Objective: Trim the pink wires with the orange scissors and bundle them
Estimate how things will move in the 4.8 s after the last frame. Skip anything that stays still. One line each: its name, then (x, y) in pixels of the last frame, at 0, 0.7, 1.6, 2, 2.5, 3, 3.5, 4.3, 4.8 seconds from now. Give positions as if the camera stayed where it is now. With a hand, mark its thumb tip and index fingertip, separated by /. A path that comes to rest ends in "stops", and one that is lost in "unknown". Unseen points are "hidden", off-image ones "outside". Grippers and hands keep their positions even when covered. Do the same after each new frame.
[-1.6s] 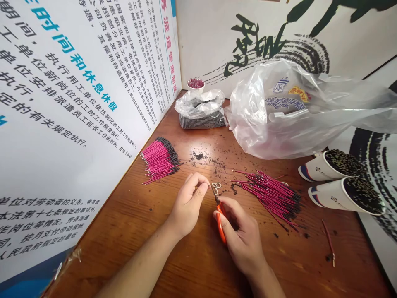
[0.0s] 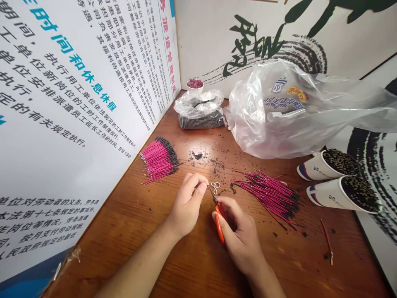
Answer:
pink wire with black tip: (208, 185) (209, 183) (207, 185) (208, 186) (205, 199) (206, 191) stops
left hand: (205, 183)/(208, 193) (204, 183)/(208, 185) (203, 184)/(208, 187) (203, 185)/(208, 188) (207, 183)/(207, 187) (207, 183)/(208, 188) (203, 183)/(205, 193) stops

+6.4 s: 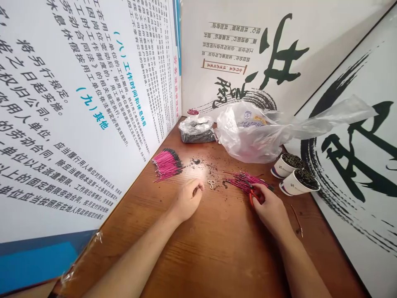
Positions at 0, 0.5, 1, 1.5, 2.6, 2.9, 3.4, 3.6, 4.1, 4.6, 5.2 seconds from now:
orange-handled scissors: (252, 197) (245, 199) (223, 204) (218, 193) (224, 189) (225, 188) (223, 188) (223, 188) (216, 185) stops
pink wire with black tip: hidden (235, 184) (218, 191) (216, 184) (217, 181) (217, 181) (218, 180) (217, 179) (207, 169) stops
left hand: (198, 191)/(202, 193) (204, 195)/(208, 197) (210, 201)/(215, 199) (212, 192)/(217, 193) (210, 183)/(214, 183) (211, 181)/(213, 184) (213, 185)/(218, 186) (212, 180)/(217, 181) (207, 170)/(208, 172) stops
right hand: (252, 195)/(250, 186) (245, 197)/(243, 186) (226, 201)/(221, 191) (218, 191)/(215, 182) (222, 187)/(221, 178) (222, 186)/(223, 178) (219, 188)/(220, 179) (219, 186)/(221, 176) (216, 187)/(218, 179) stops

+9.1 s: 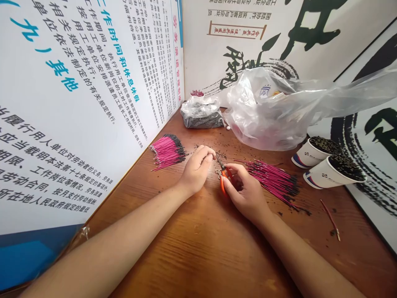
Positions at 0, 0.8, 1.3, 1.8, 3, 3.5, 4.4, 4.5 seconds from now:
pink wire with black tip: (215, 157) (216, 158) (215, 157) (215, 156) (214, 157) (217, 157) (224, 166) (225, 166)
left hand: (212, 154)/(215, 161) (213, 156)/(216, 164) (213, 157)/(216, 163) (212, 156)/(215, 165) (212, 156)/(213, 166) (214, 158)/(218, 161) (222, 168)/(223, 170) (224, 169)/(224, 171)

